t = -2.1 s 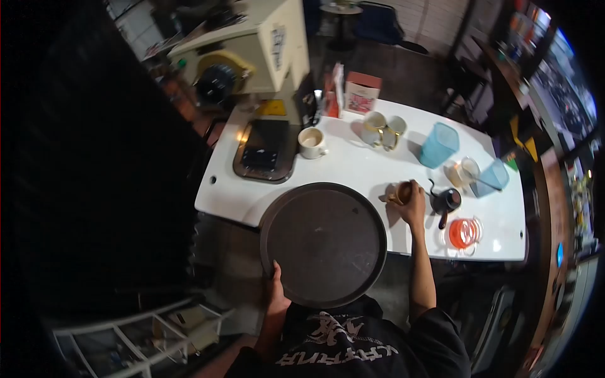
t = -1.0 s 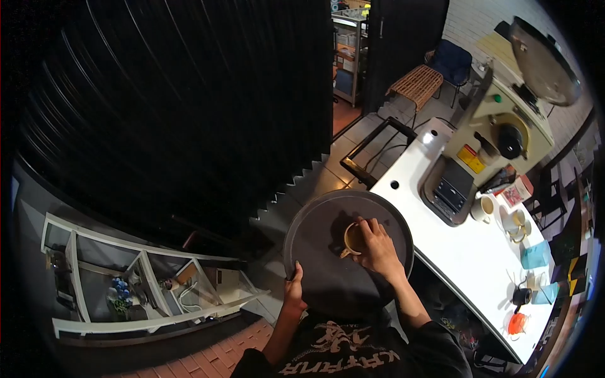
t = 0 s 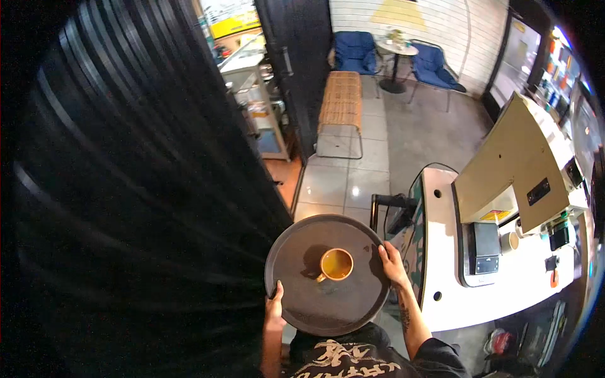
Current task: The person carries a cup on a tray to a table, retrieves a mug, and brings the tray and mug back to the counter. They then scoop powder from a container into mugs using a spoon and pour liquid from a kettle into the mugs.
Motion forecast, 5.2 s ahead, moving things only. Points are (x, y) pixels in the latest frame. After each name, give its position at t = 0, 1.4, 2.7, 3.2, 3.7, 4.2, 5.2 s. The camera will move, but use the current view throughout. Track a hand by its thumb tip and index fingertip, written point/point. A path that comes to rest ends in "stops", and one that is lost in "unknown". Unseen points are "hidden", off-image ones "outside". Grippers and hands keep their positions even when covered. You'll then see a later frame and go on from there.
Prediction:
round dark serving tray: (328, 275) (392, 100) (407, 50) (390, 37) (379, 40) stops
brown ceramic cup: (337, 265) (401, 83) (410, 39) (392, 27) (380, 33) stops
white mug with grey interior: hidden (389, 42) (389, 42) (389, 42) (389, 42) (392, 43) (402, 38)
left hand: (279, 283)/(282, 280) (368, 85)/(360, 96) (389, 46)/(388, 54) (375, 35)/(376, 41) (368, 33)/(367, 40) stops
right hand: (379, 248)/(376, 247) (425, 105)/(424, 107) (428, 50)/(426, 53) (408, 35)/(406, 37) (389, 42)/(393, 39) (391, 46)/(393, 42) (391, 30)/(389, 27)

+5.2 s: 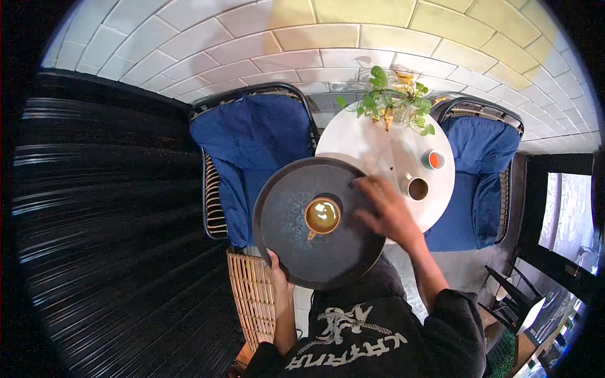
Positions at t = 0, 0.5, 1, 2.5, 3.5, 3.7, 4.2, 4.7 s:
round dark serving tray: (320, 223) (321, 232) (302, 255) (321, 246) (417, 315) (434, 352) outside (483, 361)
brown ceramic cup: (322, 215) (330, 212) (358, 160) (366, 180) stops
white mug with grey interior: (416, 188) (416, 188) (416, 188) (429, 199) outside outside outside outside
left hand: (268, 250)/(273, 244) (274, 256)/(281, 253) (264, 284)/(272, 285) (276, 272)/(280, 265) (389, 303)/(382, 295) (431, 338)/(419, 324) (458, 374)/(453, 366) (497, 348)/(488, 341)
right hand: (362, 214)/(360, 183) (341, 223)/(325, 197) (366, 173)/(361, 143) (437, 190)/(435, 197) (442, 358)/(428, 358) outside outside outside

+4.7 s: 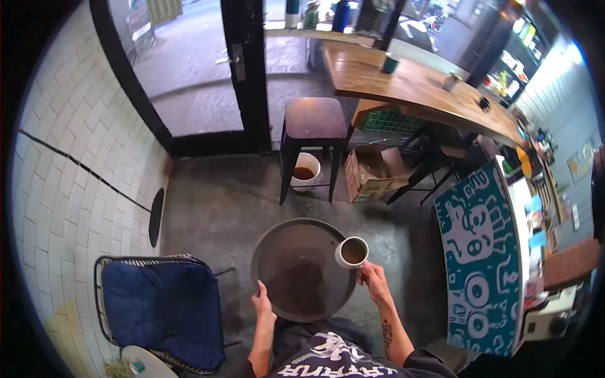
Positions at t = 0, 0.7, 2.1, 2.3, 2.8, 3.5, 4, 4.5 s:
round dark serving tray: (303, 270) (296, 252) (302, 251) (300, 246) (353, 230) (461, 310) (482, 337) (483, 365)
white mug with grey interior: (353, 252) (307, 176) (306, 164) (312, 169) (374, 207) (477, 305) (493, 338) (492, 366)
left hand: (258, 279)/(263, 282) (264, 275)/(274, 290) (275, 268)/(283, 282) (270, 260)/(274, 275) (319, 214)/(309, 223) (467, 275)/(453, 279) (495, 308)/(485, 311) (500, 343)/(491, 338)
right hand: (364, 261)/(359, 274) (315, 181)/(316, 186) (313, 163)/(314, 168) (322, 173)/(321, 177) (376, 223)/(371, 233) (483, 333)/(482, 335) (475, 370)/(469, 369) outside

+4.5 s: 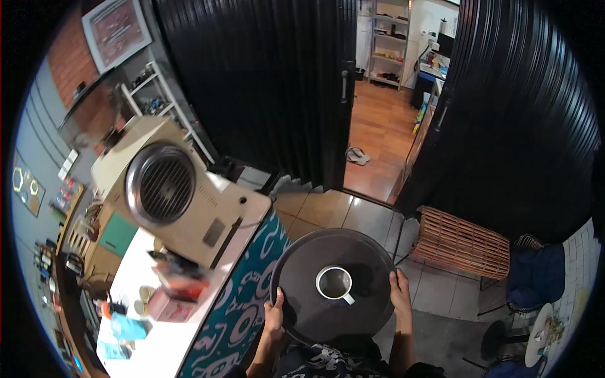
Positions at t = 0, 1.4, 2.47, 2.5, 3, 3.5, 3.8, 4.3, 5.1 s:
round dark serving tray: (334, 287) (245, 94) (152, 127) (148, 128) (114, 151) (94, 185) (94, 197) (91, 203) (90, 200)
white mug with grey interior: (334, 283) (256, 118) (164, 143) (161, 144) (130, 173) (108, 204) (109, 210) (107, 211) (104, 207)
left hand: (279, 289)/(279, 299) (235, 139)/(243, 144) (156, 159)/(163, 159) (153, 160)/(160, 160) (126, 187)/(133, 186) (104, 215)/(110, 215) (104, 224)/(110, 223) (102, 227)/(111, 229) (101, 223)/(110, 232)
right hand: (391, 272)/(396, 269) (274, 96)/(276, 102) (171, 127)/(173, 130) (168, 128)/(169, 131) (133, 159)/(135, 158) (113, 190)/(113, 192) (115, 194)/(116, 194) (112, 196)/(110, 194) (106, 206)/(107, 206)

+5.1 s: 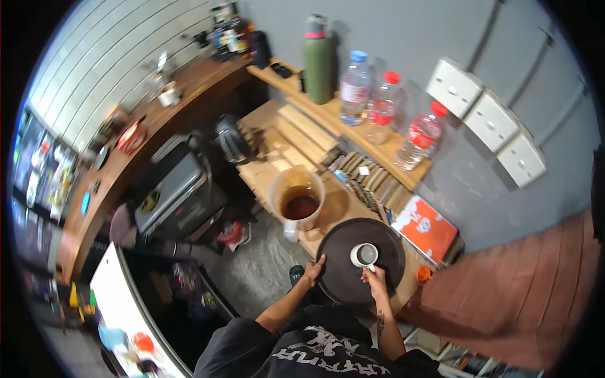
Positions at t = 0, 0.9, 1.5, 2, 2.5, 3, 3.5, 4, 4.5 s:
round dark serving tray: (360, 261) (312, 321) hidden hidden hidden hidden hidden hidden hidden
white mug with grey interior: (364, 255) (220, 328) outside outside outside stops
left hand: (323, 252)/(313, 263) (218, 350)/(207, 337) outside outside outside outside outside outside outside
right hand: (362, 268)/(362, 270) (230, 338)/(235, 339) outside outside outside outside outside outside outside

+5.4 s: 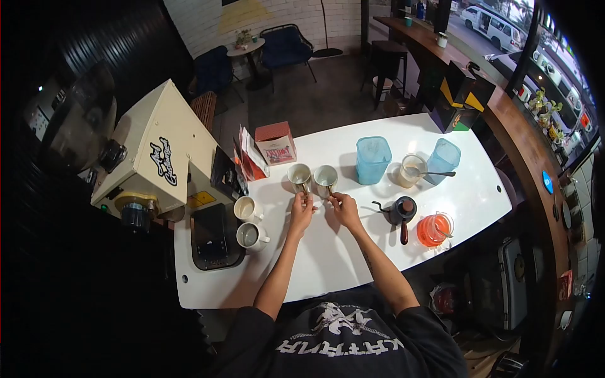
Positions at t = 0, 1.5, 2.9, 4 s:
pale mug with gold handle: (300, 178) (310, 229) (306, 238) (306, 238)
pale mug with gold handle: (325, 180) (336, 224) (337, 226) (363, 222)
left hand: (311, 195)/(308, 194) (312, 251)/(315, 250) (341, 243)/(331, 205) (370, 234)/(356, 204)
right hand: (330, 197)/(331, 196) (340, 245)/(341, 245) (402, 270)/(403, 266) (451, 207)/(457, 198)

